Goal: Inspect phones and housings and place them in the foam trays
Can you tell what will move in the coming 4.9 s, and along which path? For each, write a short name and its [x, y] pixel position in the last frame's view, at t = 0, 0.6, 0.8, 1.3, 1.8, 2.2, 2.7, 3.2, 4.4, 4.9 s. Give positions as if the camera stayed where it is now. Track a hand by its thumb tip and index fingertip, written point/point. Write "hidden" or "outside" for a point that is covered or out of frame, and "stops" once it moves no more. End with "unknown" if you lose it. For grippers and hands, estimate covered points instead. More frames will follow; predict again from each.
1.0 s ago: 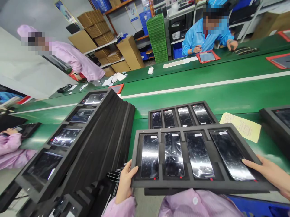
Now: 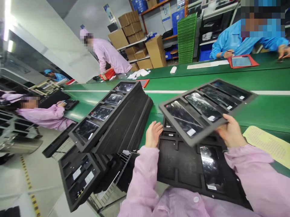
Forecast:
black foam tray of four screen-up phones: [208, 108] [199, 114] stops
black phone with barcode label: [213, 169] [213, 169] [213, 169] [220, 169] [212, 167] [229, 166] [227, 171] [227, 170] [209, 179] [204, 182]
black phone with barcode label: hidden hidden [246, 173] [257, 177] [218, 167] [230, 163] [226, 168] [226, 167] [215, 177] [210, 179]
left hand: [153, 122]/[156, 122] [170, 154]/[167, 154] [195, 161]/[192, 160] [220, 163]/[216, 164] [217, 158]/[214, 160] [216, 166]/[210, 146] [214, 163]/[219, 164] [215, 163]/[218, 163] [195, 151]/[227, 163] [189, 157]/[225, 166]
right hand: [221, 115]/[218, 116] [205, 128]/[202, 128] [244, 157]/[252, 160] [260, 165]/[255, 166] [228, 172]/[217, 161] [226, 165]/[226, 161] [226, 170]/[226, 165] [226, 169]/[226, 164] unknown

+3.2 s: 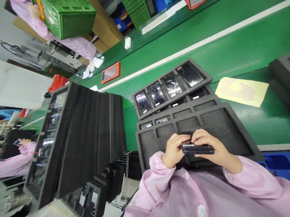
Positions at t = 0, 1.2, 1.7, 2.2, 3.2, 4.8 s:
black phone with barcode label: [198, 152] [167, 194] [168, 192] [154, 196] [172, 207] hidden
black phone with barcode label: [198, 147] [167, 200] [168, 195] [161, 186] hidden hidden
left hand: [189, 143]/[193, 140] [143, 168]/[187, 161] [128, 189]/[181, 173] [127, 189]/[172, 169] outside/[182, 187] [125, 170]/[118, 164]

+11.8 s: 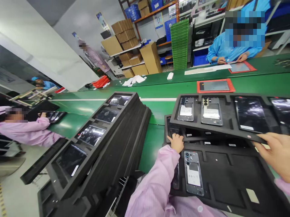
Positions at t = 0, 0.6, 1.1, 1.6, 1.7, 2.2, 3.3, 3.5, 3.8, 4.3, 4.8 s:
black foam tray with four slots: [231, 115] [202, 121] [203, 124] stops
black phone with barcode label: [250, 115] [208, 120] [208, 123] stops
black phone with barcode label: [282, 115] [230, 120] [230, 125] stops
open-backed phone with blue lenses: [186, 108] [172, 121] stops
open-backed phone with gold lenses: [211, 111] [188, 121] stops
open-backed phone with blue lenses: [193, 173] [193, 173] [194, 171] [199, 193] [201, 211] outside outside outside [199, 176] [196, 172] [193, 170]
black phone with yellow tape strips: [176, 176] [176, 176] [176, 176] [176, 176] [176, 176] [176, 176] [176, 176] [176, 176] [175, 171] [173, 170] [186, 204]
left hand: [182, 143]/[185, 139] [170, 160]/[172, 158] [181, 169]/[168, 153] [186, 168]/[177, 149] [193, 181]/[179, 151] [195, 201]/[182, 167] [193, 212]/[184, 178] [189, 197]/[179, 168] [177, 164]/[169, 152] [177, 163]/[176, 158] [174, 175]/[206, 200]
right hand: [249, 132]/[253, 135] [213, 144]/[210, 140] [195, 171]/[198, 167] [201, 189]/[199, 187] [203, 203]/[201, 200] outside [201, 195]/[199, 194] [197, 196]/[196, 188] [200, 170]/[200, 168] [202, 172]/[201, 163] [200, 178]/[195, 166]

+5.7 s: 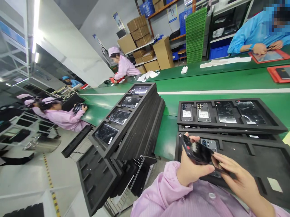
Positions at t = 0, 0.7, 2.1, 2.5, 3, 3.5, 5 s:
black phone with yellow tape strips: [199, 153] [212, 171] [203, 184] [205, 174] [205, 178] [204, 180] [212, 182]
left hand: [214, 168]/[190, 134] [235, 197]/[204, 147] [199, 193]/[212, 190] [201, 185]/[209, 181] [200, 187]/[214, 179] [201, 186]/[213, 175] [208, 184]/[216, 168]
right hand: [220, 167]/[217, 165] [216, 162]/[209, 157] [223, 196]/[218, 198] [224, 187]/[217, 188] [224, 186]/[214, 184] [223, 185]/[213, 182] [226, 169]/[213, 166]

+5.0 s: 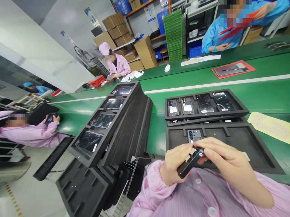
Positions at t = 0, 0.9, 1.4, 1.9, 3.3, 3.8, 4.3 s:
black phone with yellow tape strips: [191, 162] [189, 161] [190, 162] [193, 165] [198, 171] [198, 171] [196, 170]
left hand: [193, 167]/[197, 152] [193, 169]/[192, 150] [198, 183]/[193, 151] [195, 182]/[196, 153] [200, 186]/[202, 160] [200, 186]/[201, 158] [198, 176]/[203, 158]
right hand: [203, 149]/[194, 149] [205, 154]/[193, 149] [211, 157]/[201, 160] [215, 162]/[203, 154] [223, 164]/[217, 171] [226, 171]/[215, 171] [222, 166]/[210, 166]

